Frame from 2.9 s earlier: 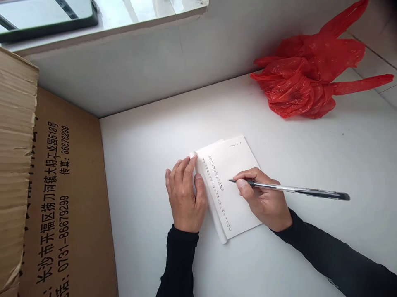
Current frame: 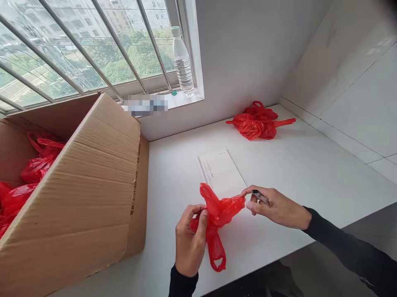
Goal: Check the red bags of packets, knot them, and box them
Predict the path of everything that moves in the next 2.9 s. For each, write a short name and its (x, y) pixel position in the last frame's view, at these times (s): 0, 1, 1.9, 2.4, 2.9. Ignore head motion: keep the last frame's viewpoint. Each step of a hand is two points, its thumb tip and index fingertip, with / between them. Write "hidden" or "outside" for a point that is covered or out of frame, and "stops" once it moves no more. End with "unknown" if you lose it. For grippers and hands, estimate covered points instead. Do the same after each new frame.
black and clear pen: (261, 196) (235, 214) (243, 208) (247, 203) (261, 191)
red plastic bag of packets: (218, 214) (211, 209) (215, 208) (211, 209) (208, 212)
left hand: (207, 212)/(211, 212) (201, 226)/(206, 220) (199, 227)/(202, 223) (196, 221)/(191, 217) (192, 228)/(184, 228)
right hand: (248, 203)/(243, 201) (233, 213)/(228, 205) (239, 209)/(243, 211) (236, 204)/(240, 206) (244, 201)/(254, 203)

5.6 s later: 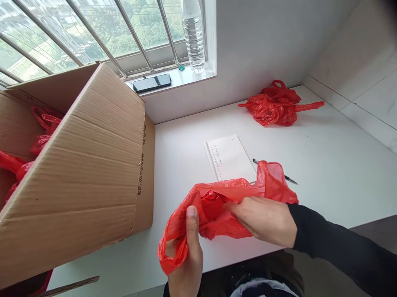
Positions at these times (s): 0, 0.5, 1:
left hand: (193, 209)/(197, 210) (187, 213)/(190, 212) (182, 219)/(178, 201)
right hand: (246, 214)/(233, 215) (228, 206)/(221, 203) (230, 209)/(219, 205)

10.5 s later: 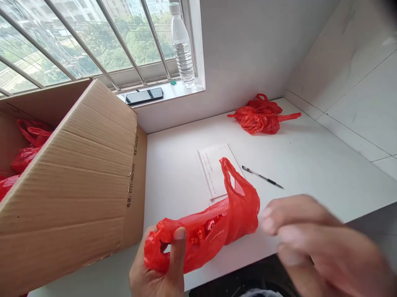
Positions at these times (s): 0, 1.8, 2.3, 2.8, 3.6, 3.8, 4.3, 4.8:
right hand: (272, 230)/(266, 219) (237, 238)/(224, 225) (226, 221)/(223, 222) (223, 233)/(220, 232) (220, 245)/(219, 247) (225, 241)/(221, 244) (224, 238)/(217, 238) (236, 234)/(217, 230)

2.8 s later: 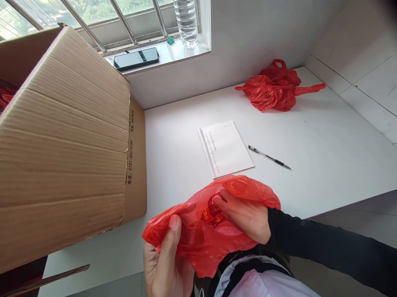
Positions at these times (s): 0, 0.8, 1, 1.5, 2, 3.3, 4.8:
red plastic bag of packets: (212, 223) (209, 223) (211, 224) (210, 224) (209, 220) (242, 214) (233, 202)
right hand: (223, 209)/(220, 208) (220, 220)/(219, 221) (225, 216)/(221, 218) (224, 214)/(217, 213) (238, 211)/(219, 207) (278, 199)/(264, 201) (269, 185)/(264, 182)

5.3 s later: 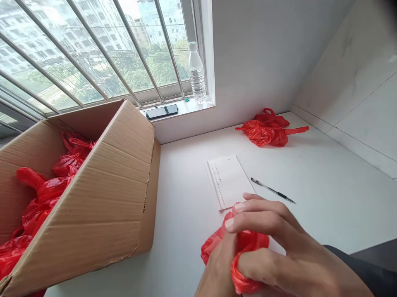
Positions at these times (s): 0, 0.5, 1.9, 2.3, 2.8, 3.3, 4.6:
red plastic bag of packets: (236, 246) (232, 236) (237, 232) (231, 229) (235, 230) (237, 232) (237, 223)
right hand: (248, 286)/(250, 289) (249, 243)/(240, 246) (238, 207)/(234, 211) (253, 200)/(251, 203) (242, 229)/(238, 193) (242, 227)/(234, 211) (238, 244)/(229, 251)

